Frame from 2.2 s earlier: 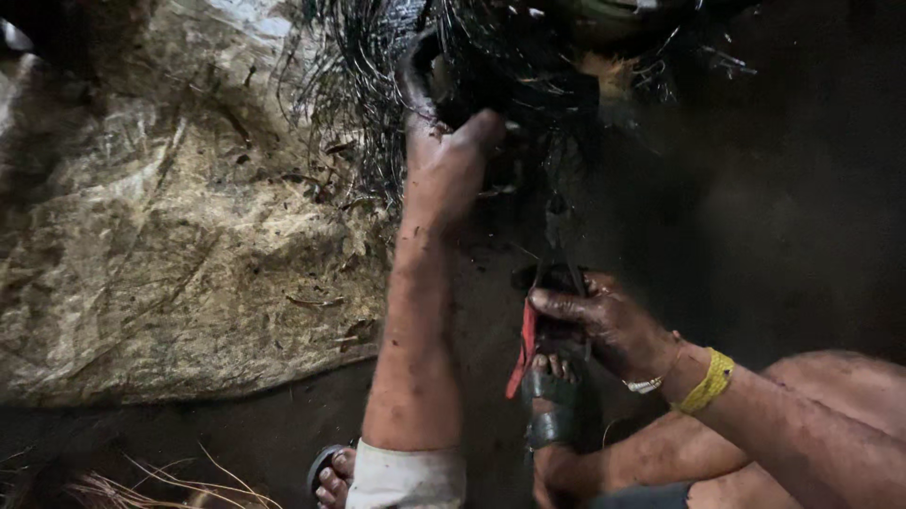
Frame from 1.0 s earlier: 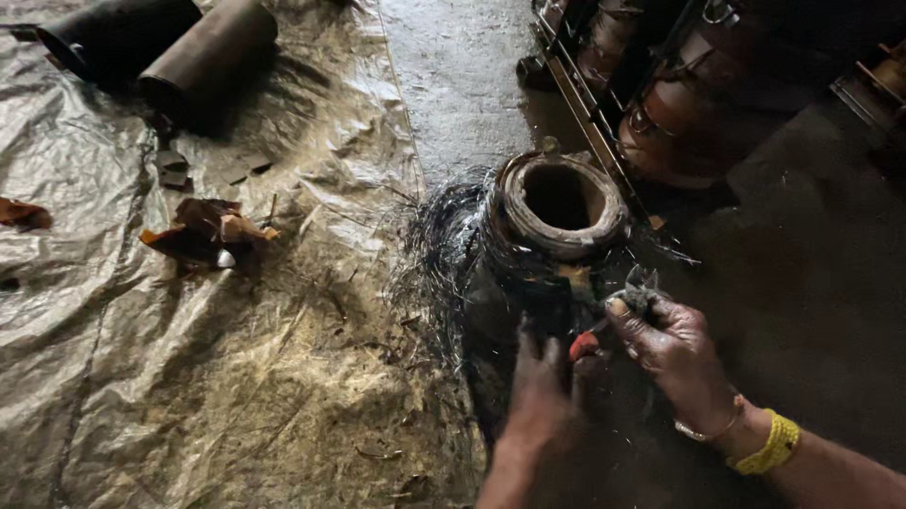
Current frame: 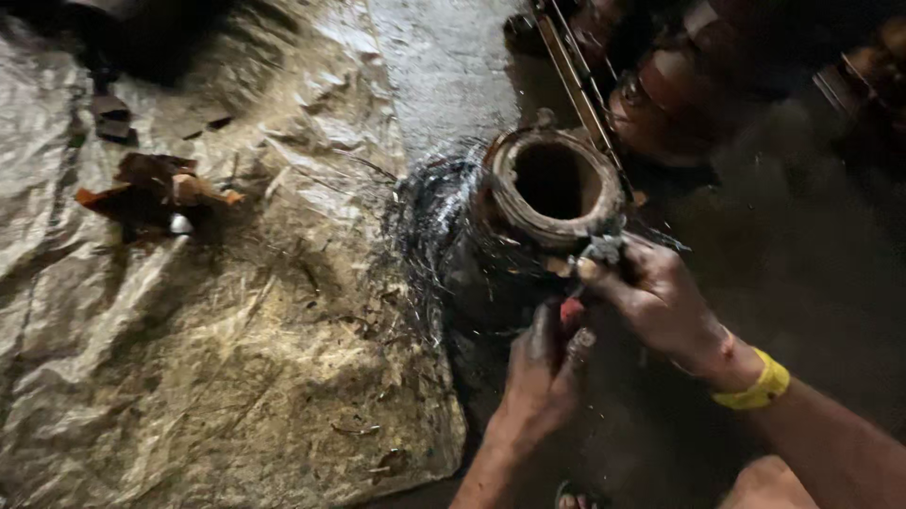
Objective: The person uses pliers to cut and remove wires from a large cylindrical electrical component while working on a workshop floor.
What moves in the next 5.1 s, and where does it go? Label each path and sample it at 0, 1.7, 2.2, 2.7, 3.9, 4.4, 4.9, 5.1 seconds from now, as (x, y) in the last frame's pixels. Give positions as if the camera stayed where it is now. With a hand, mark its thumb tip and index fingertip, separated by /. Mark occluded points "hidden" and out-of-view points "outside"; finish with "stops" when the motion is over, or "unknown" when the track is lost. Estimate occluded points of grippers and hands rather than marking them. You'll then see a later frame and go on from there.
dark metal cutting pliers: (600, 252) (625, 407) (537, 426) (560, 368) (561, 350) (580, 353) (541, 366) (537, 352)
red plastic handle sleeve: (571, 314) (619, 498) stops
left hand: (583, 336)/(564, 306) (475, 282)/(484, 253) (497, 278)/(469, 247) (507, 296)/(472, 247) (518, 298)/(471, 243) (531, 284)/(515, 257) (488, 272)/(468, 240) (489, 258)/(463, 233)
right hand: (586, 267)/(578, 264) (654, 395)/(623, 384) (552, 457)/(543, 422) (561, 413)/(552, 394) (547, 358)/(534, 325) (551, 360)/(542, 334) (527, 383)/(524, 348) (521, 372)/(510, 349)

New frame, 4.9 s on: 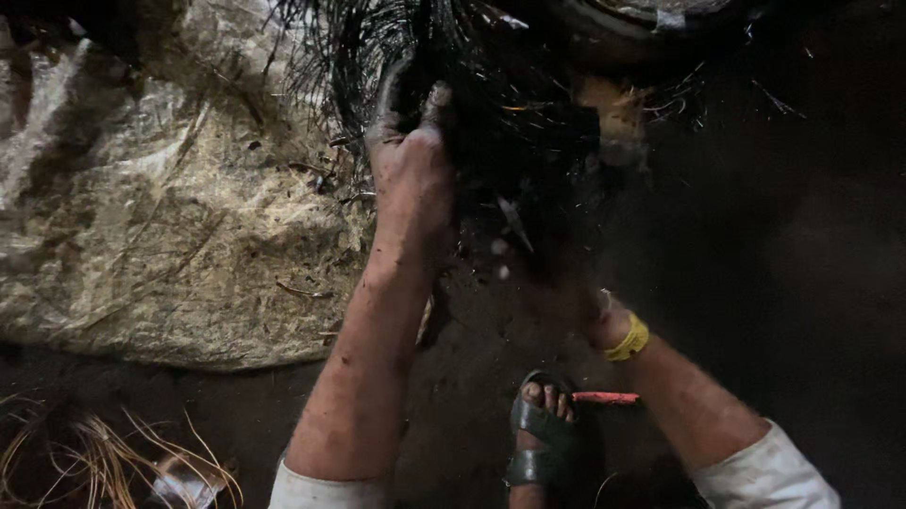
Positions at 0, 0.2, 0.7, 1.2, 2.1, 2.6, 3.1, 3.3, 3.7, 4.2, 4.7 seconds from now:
dark metal cutting pliers: (524, 240) (522, 224) (596, 219) (588, 331) (562, 320) (547, 313) (512, 263) (506, 238) (534, 265) (540, 351) (575, 223)
left hand: (442, 101)/(425, 58) (442, 78)/(419, 47) (418, 96)/(405, 77) (428, 76)/(412, 33) (380, 84)/(377, 78) (451, 120)/(373, 69) (408, 114)/(428, 119) (412, 108)/(429, 98) (417, 109)/(411, 74) (436, 123)/(408, 79) (474, 153)/(408, 96)
right hand: (506, 260)/(503, 216) (499, 247)/(490, 218) (603, 230)/(591, 225) (589, 330)/(576, 311) (531, 333)/(528, 294) (527, 337)/(519, 309) (525, 308)/(513, 267) (528, 296)/(503, 261) (504, 298)/(504, 286) (555, 364)/(542, 343) (568, 289)/(558, 278)

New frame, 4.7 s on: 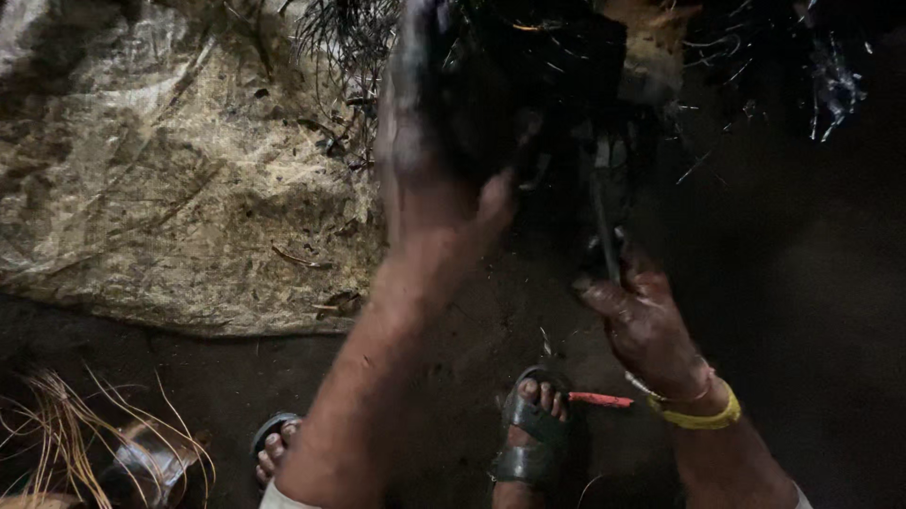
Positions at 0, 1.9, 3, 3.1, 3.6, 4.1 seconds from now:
dark metal cutting pliers: (604, 219) (639, 272) (623, 249) (608, 267) (586, 258) (585, 230)
large cylindrical coil with frayed wires: (573, 35) (583, 15) (544, 51) (544, 56) (545, 58) (543, 65)
left hand: (515, 123)/(455, 37) (588, 104)/outside (550, 139)/(550, 131) (550, 156)/(554, 138) (564, 175)/(565, 157) (560, 159)/(564, 146)
right hand: (585, 290)/(576, 277) (656, 324)/(646, 305) (619, 315)/(613, 288) (602, 328)/(595, 303) (574, 310)/(559, 291) (568, 262)/(565, 227)

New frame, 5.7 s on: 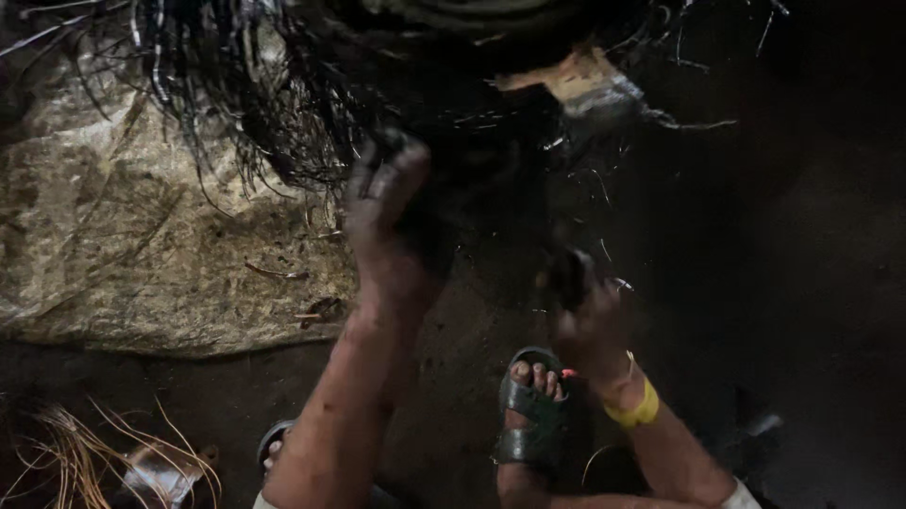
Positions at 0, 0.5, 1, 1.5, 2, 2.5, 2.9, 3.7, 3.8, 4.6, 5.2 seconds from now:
dark metal cutting pliers: (566, 271) (546, 228) (540, 216) (530, 206) (538, 195) (517, 202) (520, 204) (535, 267) (539, 261) (527, 212) (540, 204)
large cylindrical coil with frayed wires: (460, 71) (437, 70) (458, 70) (465, 70) (470, 55) (445, 24) (482, 24) (472, 43) (459, 35) (468, 50) (483, 39)
left hand: (405, 164)/(413, 153) (451, 149)/(418, 122) (453, 156)/(442, 134) (435, 142)/(391, 117) (452, 150)/(420, 120) (441, 132)/(410, 104) (446, 135)/(419, 98) (442, 117)/(437, 103) (420, 126)/(412, 99) (435, 130)/(428, 91) (441, 142)/(450, 123)
right hand: (564, 292)/(543, 270) (548, 283)/(554, 288) (538, 284)/(520, 274) (544, 269)/(514, 259) (546, 270)/(527, 241) (478, 221)/(486, 185) (493, 225)/(482, 194) (497, 284)/(508, 269) (519, 269)/(537, 247) (520, 267)/(499, 250) (526, 273)/(515, 241)

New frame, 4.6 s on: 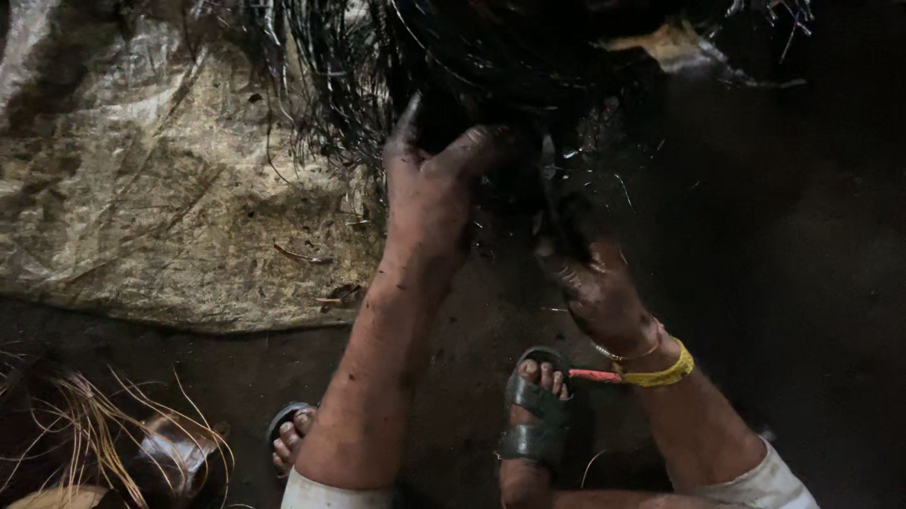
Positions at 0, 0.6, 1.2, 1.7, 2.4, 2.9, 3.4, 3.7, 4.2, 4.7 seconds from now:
dark metal cutting pliers: (556, 205) (573, 196) (547, 196) (560, 193) (583, 176) (539, 249) (543, 189) (574, 168) (758, 281) (569, 216)
large cylindrical coil with frayed wires: (524, 49) (540, 40) (529, 29) (539, 30) (558, 31) (563, 39) (528, 69) (521, 59) (516, 53) (514, 53)
left hand: (487, 120)/(479, 84) (490, 131)/(499, 115) (486, 120)/(489, 111) (483, 127)/(494, 117) (509, 120)/(515, 118) (500, 118)/(508, 119) (471, 111)/(509, 121) (470, 106)/(487, 130) (459, 138)/(463, 143) (496, 139)/(465, 104)
right hand: (545, 257)/(528, 238) (554, 261)/(549, 229) (519, 218)/(509, 203) (534, 222)/(525, 209) (554, 220)/(547, 209) (515, 302)/(538, 235) (552, 172)/(577, 120) (584, 135)/(608, 86) (683, 264)/(746, 237) (557, 256)/(554, 258)

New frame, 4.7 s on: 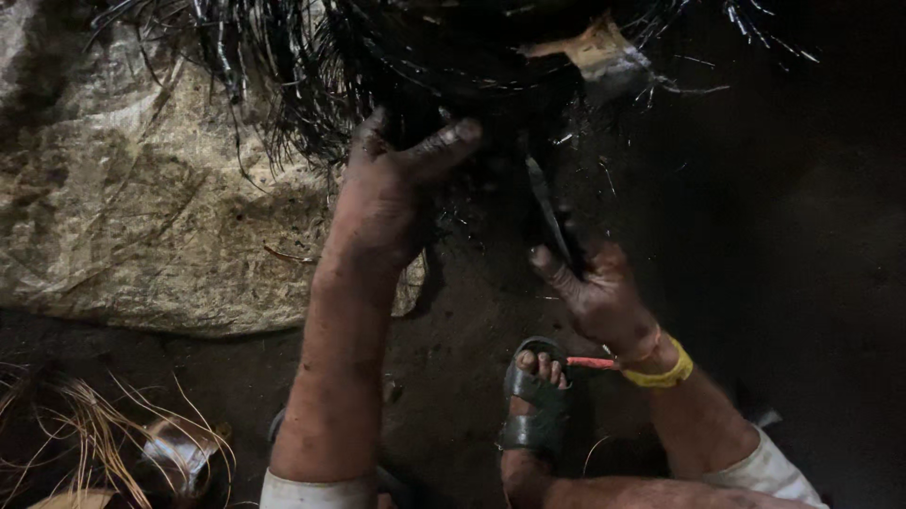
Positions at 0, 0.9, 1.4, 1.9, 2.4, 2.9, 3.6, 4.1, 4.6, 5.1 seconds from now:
dark metal cutting pliers: (549, 212) (556, 202) (534, 205) (543, 207) (560, 198) (535, 194) (569, 144) (591, 127) (560, 120) (669, 94)
large cylindrical coil with frayed wires: (474, 49) (518, 38) (514, 52) (532, 38) outside (487, 57) (441, 34) (472, 3) (441, 38) (463, 39)
left hand: (459, 139)/(434, 105) (450, 133)/(464, 122) (439, 127)/(433, 109) (448, 140)/(450, 112) (449, 145)/(434, 100) (447, 177)/(450, 153) (465, 143)/(466, 121) (427, 131)/(442, 129) (402, 161)/(385, 186) (328, 107)/(337, 126)
right hand: (538, 254)/(537, 256) (537, 229)/(536, 219) (525, 245)/(514, 233) (543, 279)/(540, 241) (554, 221)/(550, 224) (498, 228)/(540, 187) (530, 155)/(563, 110) (521, 122)/(568, 72) (502, 138)/(579, 61) (626, 52)/outside

